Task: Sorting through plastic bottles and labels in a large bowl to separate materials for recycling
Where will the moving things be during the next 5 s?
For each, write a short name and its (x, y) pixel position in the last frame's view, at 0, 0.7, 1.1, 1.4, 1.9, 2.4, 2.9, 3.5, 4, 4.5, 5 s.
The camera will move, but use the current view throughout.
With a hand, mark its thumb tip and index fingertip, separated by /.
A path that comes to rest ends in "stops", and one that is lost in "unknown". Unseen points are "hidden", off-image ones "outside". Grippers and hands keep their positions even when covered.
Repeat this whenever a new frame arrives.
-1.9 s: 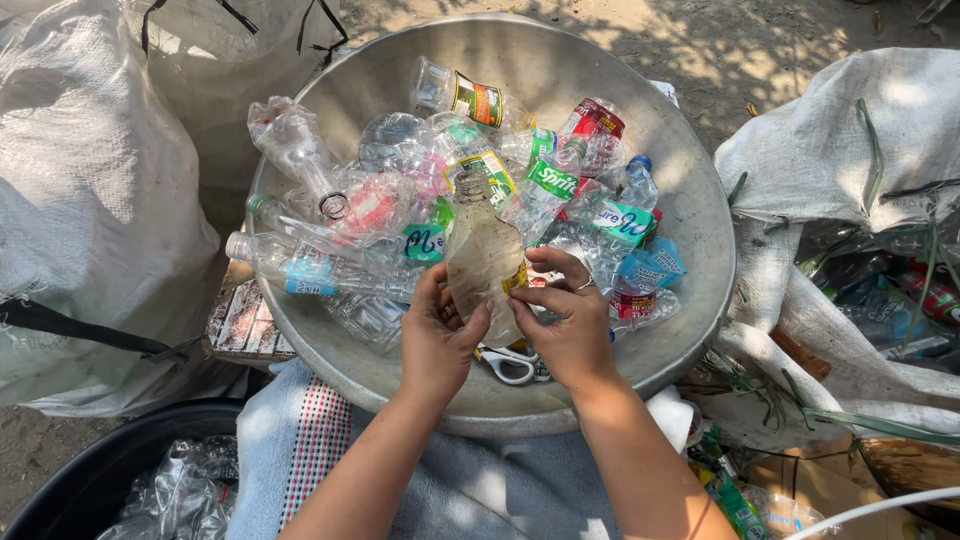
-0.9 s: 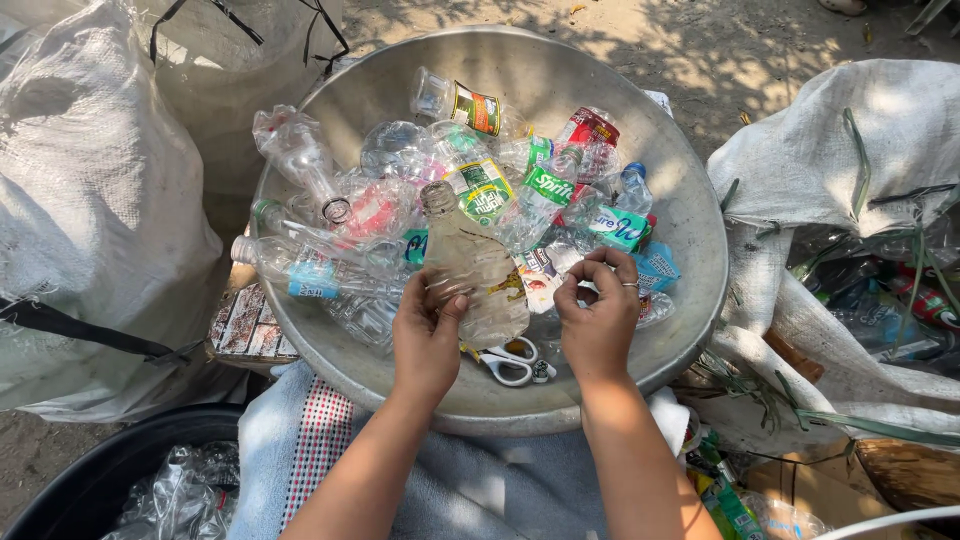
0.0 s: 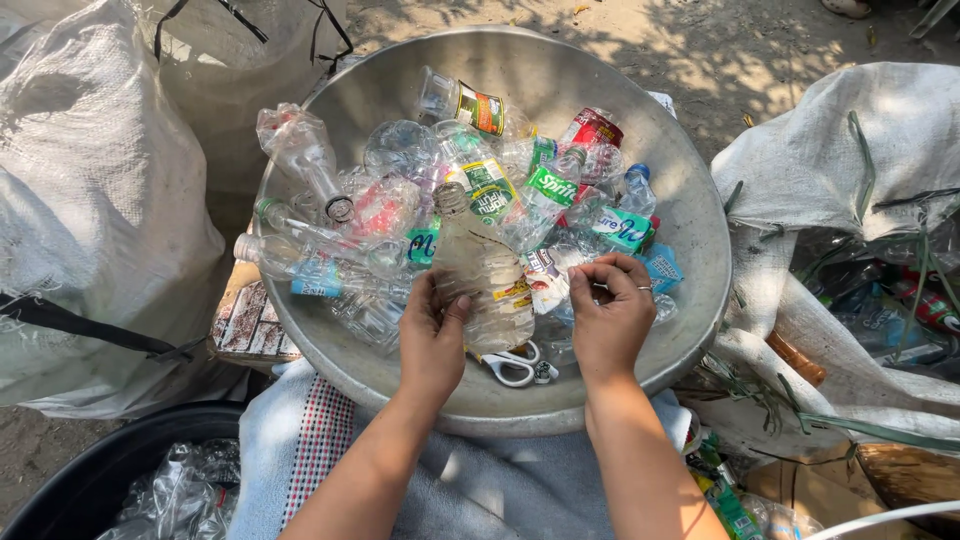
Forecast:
flattened cloudy plastic bottle: (480, 274) (488, 275) (490, 276) (506, 296) (508, 302) (509, 300) (502, 294) (495, 286) (533, 307) (493, 285) (468, 280)
left hand: (463, 297)/(451, 271) (487, 302)/(464, 275) (484, 299)/(464, 272) (486, 306)/(481, 289) (486, 302)/(484, 290) (488, 302)/(485, 295) (489, 302)/(481, 287) (483, 301)/(470, 282) (505, 320)/(494, 311) (478, 298)/(465, 271) (455, 295)/(444, 265)
right hand: (574, 270)/(579, 272) (518, 298)/(535, 279) (537, 291)/(540, 280) (531, 299)/(543, 282) (533, 295)/(546, 277) (530, 291)/(545, 271) (526, 296)/(543, 271) (554, 289)/(545, 279) (533, 293)/(541, 285) (546, 285)/(550, 284) (549, 282)/(548, 277)

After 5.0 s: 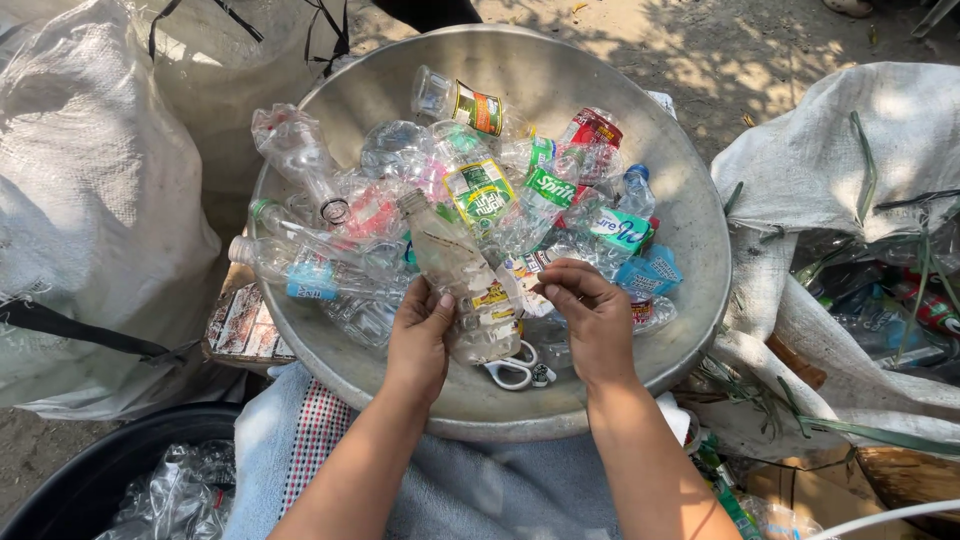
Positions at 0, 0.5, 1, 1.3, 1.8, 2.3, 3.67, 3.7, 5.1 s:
flattened cloudy plastic bottle: (462, 282) (481, 298) (473, 277) (483, 279) (479, 281) (475, 281) (483, 278) (483, 278) (469, 278)
left hand: (449, 297)/(438, 267) (469, 308)/(468, 273) (462, 290)/(438, 267) (476, 298)/(453, 273) (469, 297)/(449, 275) (464, 297)/(444, 276) (475, 303)/(457, 278) (474, 303)/(456, 277) (447, 291)/(430, 271)
right hand: (543, 284)/(542, 278) (524, 299)/(523, 306) (523, 293)/(530, 283) (500, 303)/(509, 300) (494, 303)/(501, 308) (498, 300)/(505, 308) (501, 311)/(499, 314) (501, 312)/(500, 314) (526, 290)/(529, 285)

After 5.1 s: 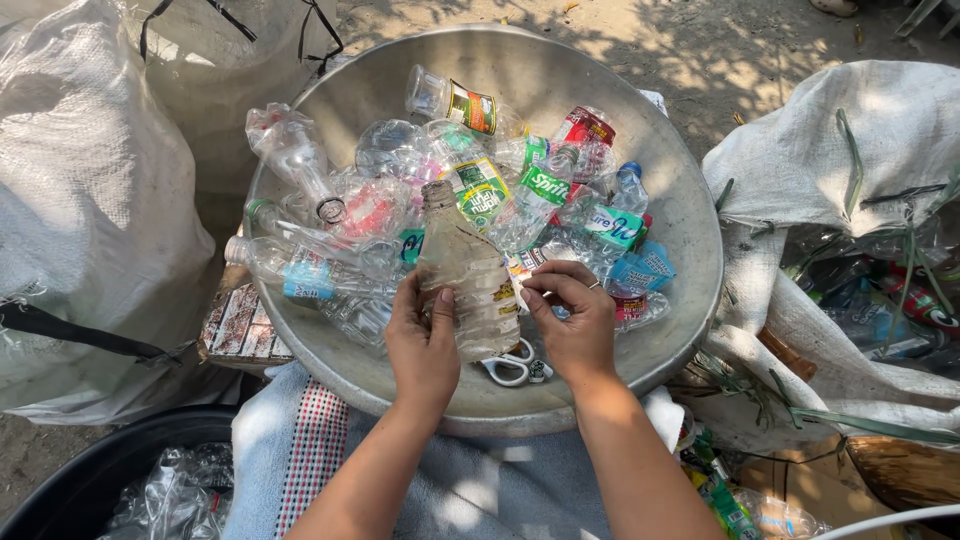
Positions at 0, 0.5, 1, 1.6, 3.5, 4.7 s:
left hand: (445, 290)/(428, 270) (448, 291)/(432, 263) (451, 294)/(432, 261) (459, 291)/(425, 254) (478, 307)/(400, 245) (471, 304)/(407, 242)
right hand: (524, 288)/(526, 283) (502, 303)/(502, 299) (504, 302)/(502, 304) (504, 301)/(507, 296) outside (505, 286)/(506, 285)

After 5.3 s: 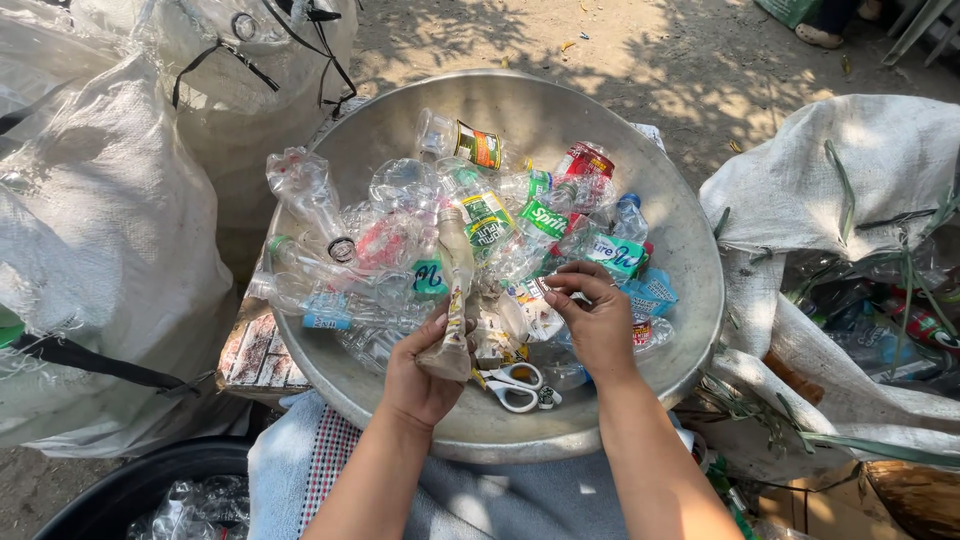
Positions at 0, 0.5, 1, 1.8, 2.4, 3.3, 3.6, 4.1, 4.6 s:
flattened cloudy plastic bottle: (453, 295) (456, 298) (466, 293) (484, 291) (479, 295) outside hidden hidden hidden
clear Sprite bottle with green label: (538, 231) (538, 231) (538, 231) (538, 231) (538, 231) (538, 231) (538, 231) (542, 237) (538, 256)
left hand: (441, 321)/(448, 301) (449, 316)/(444, 290) (470, 325)/(426, 285) (499, 329)/(444, 276) (489, 323)/(427, 277) outside/(61, 514) (368, 358)/(363, 317) (526, 260)/(494, 243) (524, 298)/(495, 274)
right hand: (541, 292)/(547, 280) (513, 314)/(516, 301) (512, 316)/(510, 301) (525, 300)/(525, 299) (518, 301)/(532, 284) (488, 330)/(475, 311) (523, 306)/(518, 292) (562, 299)/(551, 281) (558, 288)/(559, 280)

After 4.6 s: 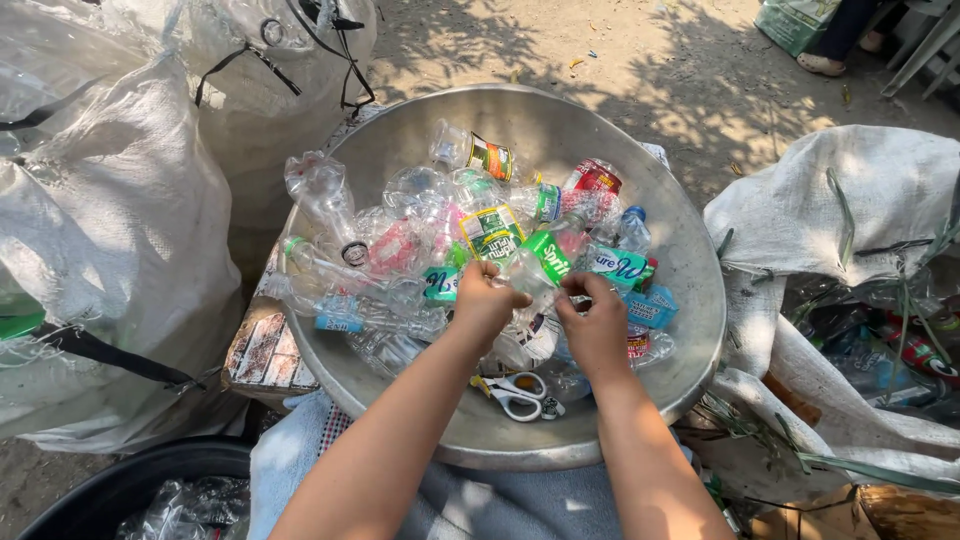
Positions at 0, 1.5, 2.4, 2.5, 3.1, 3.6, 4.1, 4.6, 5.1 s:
clear Sprite bottle with green label: (542, 262) (451, 269) (477, 262) (474, 266) (478, 267) (471, 256) (462, 258) (471, 258) (465, 253)
white-handled scissors: (502, 390) (538, 341) (511, 336) (510, 334) (489, 317) (493, 322) (498, 318) (492, 320) (496, 311)
left hand: (525, 304)/(498, 278) (465, 307)/(449, 269) (482, 313)/(453, 262) (484, 311)/(455, 261) (488, 310)/(467, 264) (476, 308)/(455, 258) (470, 311)/(451, 265) (474, 316)/(463, 278) (474, 304)/(446, 262)
right hand: (559, 295)/(560, 288) (515, 357)/(516, 344) (524, 354)/(518, 375) (526, 351)/(516, 376) (491, 329)/(495, 364) (516, 335)/(494, 371) (524, 326)/(497, 369) (502, 335)/(489, 364) (499, 325)/(497, 357)

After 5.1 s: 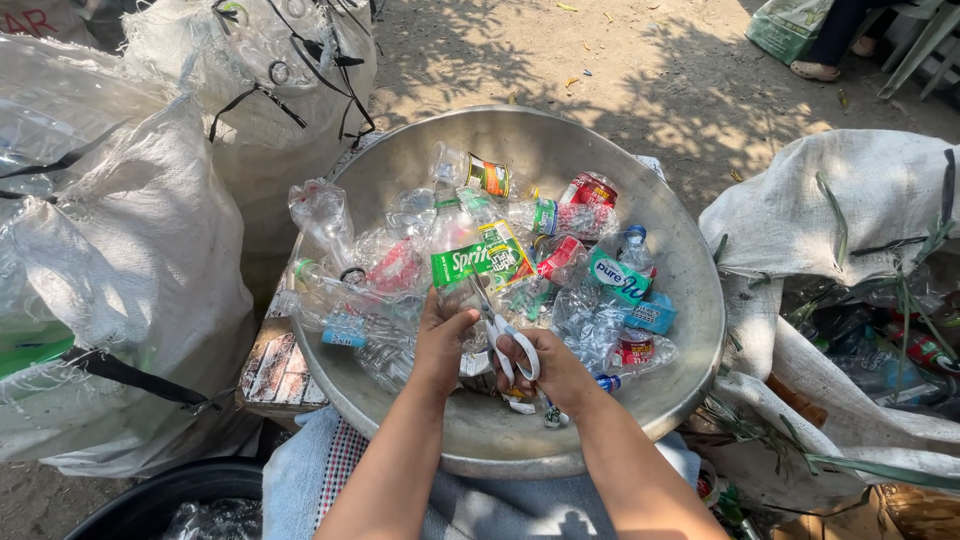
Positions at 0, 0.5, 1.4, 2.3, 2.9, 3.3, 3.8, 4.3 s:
white-handled scissors: (495, 322) (493, 325) (491, 323) (497, 322) (498, 323) (502, 318) (551, 292) (542, 313)
left hand: (476, 317)/(446, 279) (478, 314)/(451, 273) (480, 309)/(456, 273) (480, 311)/(460, 281) (485, 315)/(466, 283) (486, 316)/(469, 285) (463, 297)/(445, 275) (478, 300)/(467, 279)
right hand: (498, 336)/(499, 367) (491, 345)/(495, 366) (492, 348)/(497, 367) (495, 341)/(505, 365) (497, 339)/(505, 363) (500, 335)/(507, 359) (536, 315)/(534, 323) (538, 319)/(547, 336)

